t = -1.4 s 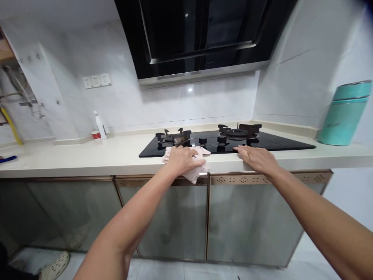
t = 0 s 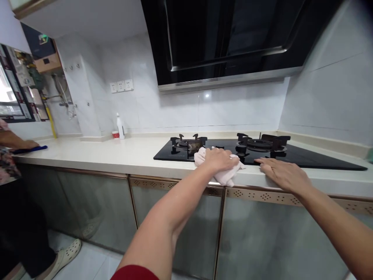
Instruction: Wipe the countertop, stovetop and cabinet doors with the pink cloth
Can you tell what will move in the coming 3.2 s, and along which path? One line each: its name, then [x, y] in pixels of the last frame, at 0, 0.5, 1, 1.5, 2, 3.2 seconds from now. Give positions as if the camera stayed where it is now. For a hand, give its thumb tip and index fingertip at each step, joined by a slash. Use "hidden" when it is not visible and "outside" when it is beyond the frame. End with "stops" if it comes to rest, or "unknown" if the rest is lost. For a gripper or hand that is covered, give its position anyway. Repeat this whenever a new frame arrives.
pink cloth: [220, 166] [141, 157] [174, 166] [236, 176] [142, 169] [207, 173]
left hand: [240, 159]/[231, 158] [154, 149]/[149, 152] [186, 155]/[181, 157] [259, 181]/[252, 167] [152, 163]/[149, 158] [194, 160]/[191, 152]
right hand: [263, 164]/[255, 161] [264, 164]/[255, 161] [261, 162]/[253, 160] [266, 164]/[256, 163] [264, 164]/[256, 161] [202, 178]/[205, 160]

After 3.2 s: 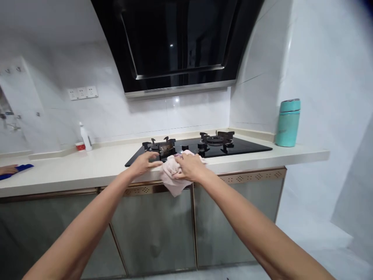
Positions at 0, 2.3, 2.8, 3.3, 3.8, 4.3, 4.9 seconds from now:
pink cloth: [176, 173] [273, 164] [178, 172] [252, 165] [182, 175] [168, 188] [195, 181]
left hand: [163, 163]/[161, 156] [162, 159]/[159, 158] [160, 159]/[159, 158] [161, 159]/[159, 158] [161, 159]/[159, 159] [180, 178]/[177, 154] [203, 178]/[202, 162]
right hand: [172, 177]/[174, 161] [267, 164]/[269, 148] [181, 168]/[177, 160] [251, 165]/[250, 150] [183, 175]/[182, 161] [174, 178]/[165, 164] [208, 159]/[206, 158]

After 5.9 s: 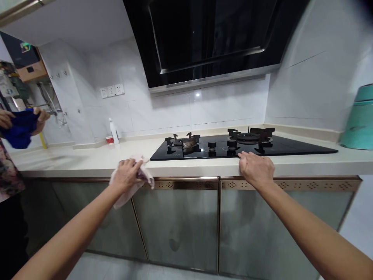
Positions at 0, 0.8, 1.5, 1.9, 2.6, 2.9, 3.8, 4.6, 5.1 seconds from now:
pink cloth: [132, 181] [190, 179] [124, 186] [190, 232] [229, 192] [175, 189] [261, 193] [360, 200] hidden
left hand: [146, 177]/[144, 161] [199, 177]/[199, 162] [132, 175]/[131, 163] [185, 207]/[185, 198] [187, 196]/[184, 183] [177, 193]/[167, 184] [193, 196]/[181, 183] [201, 196]/[187, 182] [209, 201]/[197, 184]
right hand: [243, 158]/[238, 155] [245, 160]/[241, 157] [243, 157]/[238, 155] [212, 219]/[216, 195] [218, 196]/[223, 184] [177, 196]/[173, 190] [249, 195]/[252, 182] [335, 192]/[340, 183] unknown

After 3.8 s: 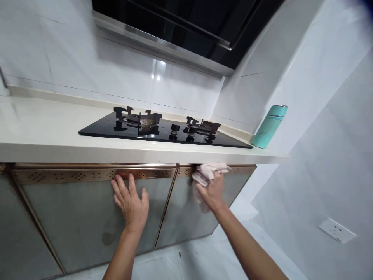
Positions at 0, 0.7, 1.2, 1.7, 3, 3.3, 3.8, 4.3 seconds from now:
pink cloth: [207, 180] [255, 182] hidden hidden [183, 219] [168, 226] [175, 216] [146, 180]
left hand: [143, 189]/[129, 173] [152, 188]/[138, 172] [160, 193]/[150, 174] [158, 194]/[152, 176] [189, 228]/[176, 199] [161, 198]/[157, 200] [170, 205]/[166, 199] [167, 187]/[165, 177]
right hand: [198, 183]/[202, 171] [245, 177]/[248, 171] unknown

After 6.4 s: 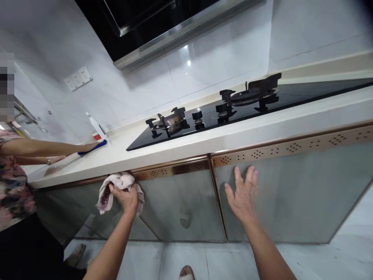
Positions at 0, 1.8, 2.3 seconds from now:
pink cloth: hidden [189, 210] [155, 187]

